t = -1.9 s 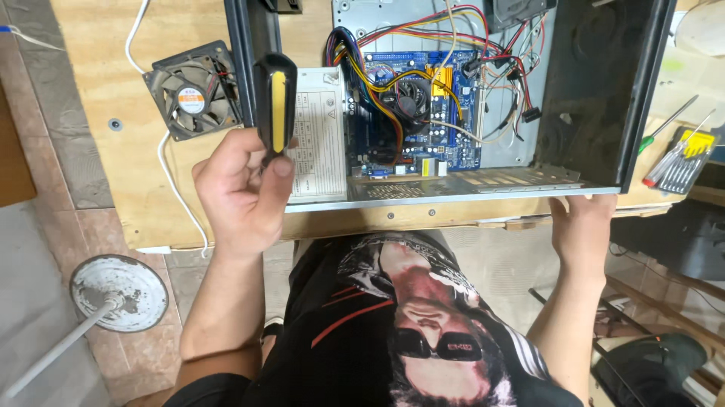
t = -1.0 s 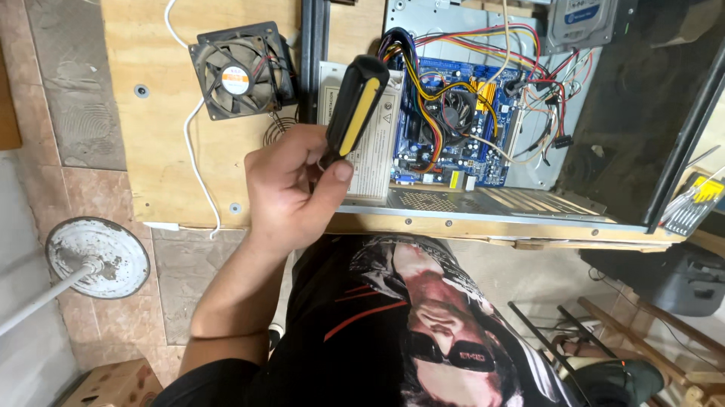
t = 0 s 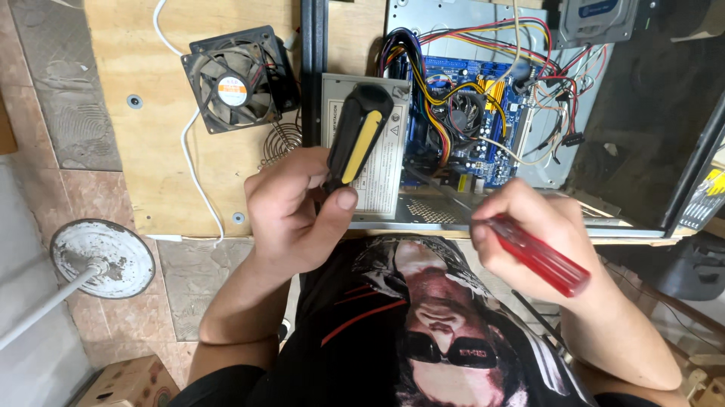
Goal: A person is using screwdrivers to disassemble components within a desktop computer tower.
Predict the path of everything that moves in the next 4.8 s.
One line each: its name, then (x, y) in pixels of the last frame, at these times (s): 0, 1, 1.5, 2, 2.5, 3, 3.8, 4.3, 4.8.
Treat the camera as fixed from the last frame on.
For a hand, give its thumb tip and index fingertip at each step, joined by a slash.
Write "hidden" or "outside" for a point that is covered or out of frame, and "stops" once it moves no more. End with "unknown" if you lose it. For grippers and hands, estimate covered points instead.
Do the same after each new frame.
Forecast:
black and yellow screwdriver: (352, 153) (347, 154) (294, 169) (332, 263) (256, 257) (242, 136) (255, 143) (261, 156) (261, 160)
long red-handled screwdriver: (504, 230) (456, 185) (598, 272) outside (493, 368) (429, 227) (425, 222) stops
left hand: (347, 192)/(343, 168) (345, 189)/(344, 164) (346, 186)/(322, 207) (358, 291)/(396, 289) (290, 252)/(292, 267) (232, 151)/(228, 145) (249, 158)/(243, 143) (254, 171)/(250, 147) (255, 164)/(252, 151)
right hand: (479, 229)/(483, 222) (435, 188)/(439, 184) (590, 290)/(586, 270) outside (477, 380)/(474, 369) (435, 222)/(444, 226) (353, 205)/(356, 207) (375, 268)/(386, 266) (407, 168)/(409, 168)

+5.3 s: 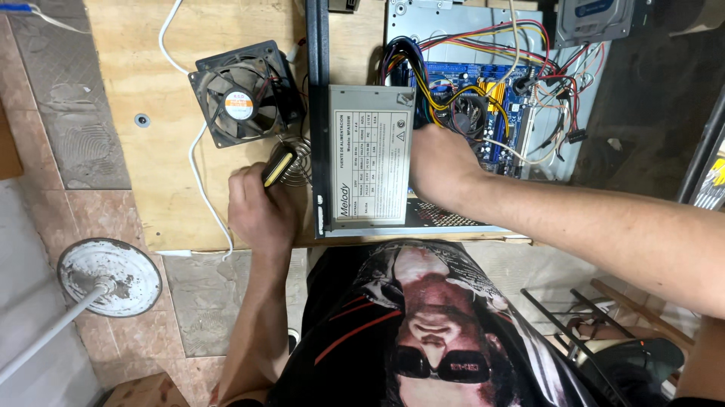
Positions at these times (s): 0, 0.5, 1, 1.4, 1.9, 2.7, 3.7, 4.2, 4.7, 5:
black and yellow screwdriver: (274, 172) (275, 172) (276, 172) (267, 202) (609, 292) (477, 177) (648, 313) (531, 239) (494, 214) (491, 204)
long red-handled screwdriver: (436, 227) (436, 227) (436, 227) (436, 227) (436, 227) hidden hidden (436, 220) (419, 258) (459, 333)
left hand: (267, 176)/(266, 164) (270, 172)/(268, 164) (269, 173)/(268, 166) (259, 194)/(256, 189) (462, 299)/(459, 242) (358, 203)/(369, 188) (400, 298)/(394, 270) (417, 233)/(406, 214) (386, 260)/(384, 245) (412, 326)/(405, 294)
right hand: (413, 161)/(416, 172) (414, 148)/(413, 170) (411, 152)/(418, 165) (481, 167)/(477, 167) (665, 264)/(612, 242) (462, 184)/(461, 171) (677, 297)/(678, 292) (537, 250)/(541, 235) (500, 219)/(500, 207) (486, 209)/(484, 203)

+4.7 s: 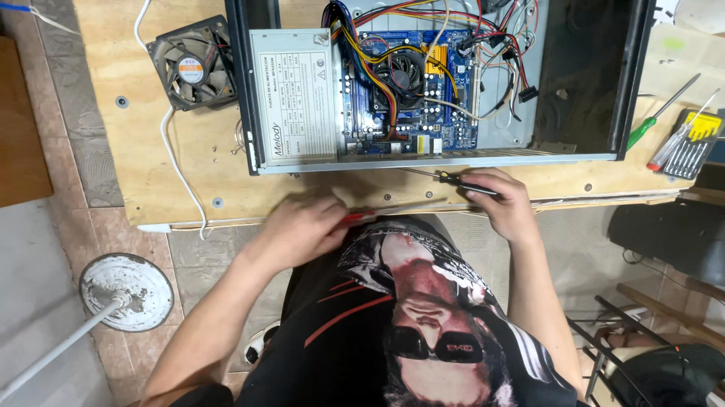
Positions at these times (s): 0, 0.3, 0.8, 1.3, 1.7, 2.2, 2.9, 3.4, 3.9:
long red-handled screwdriver: (368, 215) (346, 233) (553, 272) (466, 152) (405, 141) (395, 141) (400, 140) (469, 150) (544, 209)
left hand: (347, 227)/(346, 214) (340, 257)/(335, 229) (546, 324)/(538, 251) (305, 118)/(317, 121) (292, 126)/(312, 132) (289, 125)/(309, 134) (287, 124)/(309, 135) (369, 144)/(358, 104) (374, 151)/(365, 150)
right hand: (466, 191)/(465, 179) (453, 183)/(449, 176) (510, 275)/(506, 254) (465, 148)/(461, 145) (398, 141)/(403, 138) (386, 139)/(391, 140) (392, 137)/(397, 140) (483, 143)/(478, 143) (563, 194)/(570, 179)

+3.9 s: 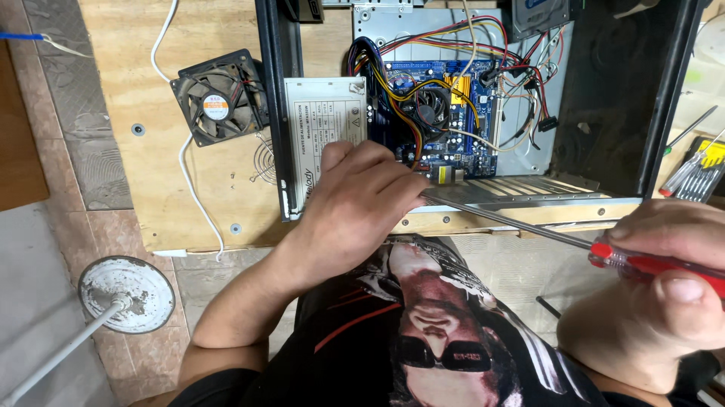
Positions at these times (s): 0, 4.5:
long red-handled screwdriver: (598, 250) (661, 273)
left hand: (424, 190)/(415, 189) (483, 170)/(495, 154)
right hand: (623, 239)/(624, 218) outside/(696, 326)

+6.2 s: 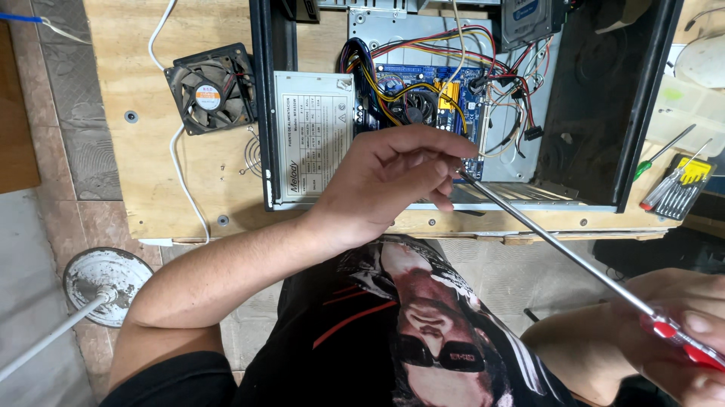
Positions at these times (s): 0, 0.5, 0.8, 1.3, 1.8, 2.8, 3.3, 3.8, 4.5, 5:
long red-handled screwdriver: (623, 291) (601, 277) (511, 230) (435, 183) (418, 175) (414, 174) (403, 169) (415, 182) (393, 177) (403, 179)
small metal screw: (460, 172) (440, 182) hidden hidden hidden hidden hidden hidden hidden hidden
left hand: (448, 170)/(472, 151) (337, 137)/(356, 125) (306, 155)/(322, 157) (309, 162)/(325, 162) (306, 163)/(322, 162) (306, 162)/(321, 162) (327, 159)/(344, 159) (434, 187)/(401, 168) (409, 200)/(412, 146) (400, 195)/(390, 172)
right hand: outside/(669, 323) (682, 339)/(640, 284) (533, 245)/(524, 220) (436, 185)/(437, 182) (413, 173)/(418, 173) (406, 173)/(411, 173) (389, 174)/(399, 162) (407, 179)/(420, 182) (399, 201)/(407, 173) (404, 202)/(392, 176)

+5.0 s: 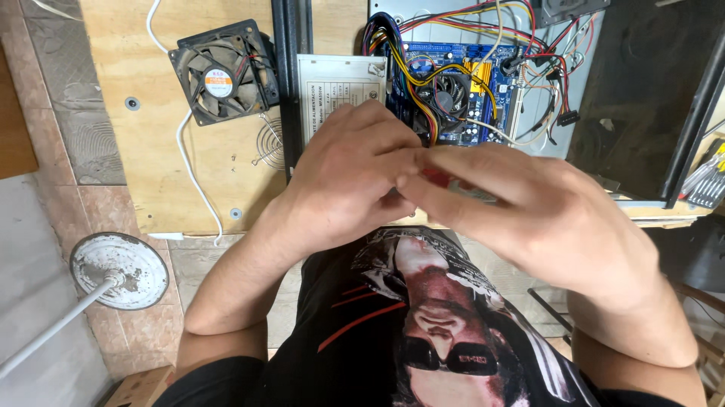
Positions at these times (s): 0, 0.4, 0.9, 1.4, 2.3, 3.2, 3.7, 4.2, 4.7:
long red-handled screwdriver: (433, 176) (414, 169) (423, 170) (407, 176) (416, 165) hidden hidden (434, 267) (359, 283)
left hand: (426, 191)/(417, 167) (415, 193)/(411, 151) (419, 184)/(431, 155) (427, 201)/(405, 163) (423, 182)/(410, 155) (421, 184)/(388, 164) (402, 188)/(404, 165) (438, 309)/(444, 284) (332, 277)/(329, 228)
right hand: (437, 204)/(424, 176) (405, 196)/(473, 193) (451, 191)/(423, 181) (374, 194)/(454, 186) (385, 184)/(468, 183) (399, 181)/(437, 182) (377, 181)/(416, 188) (403, 376)/(393, 365) (416, 315)/(429, 325)

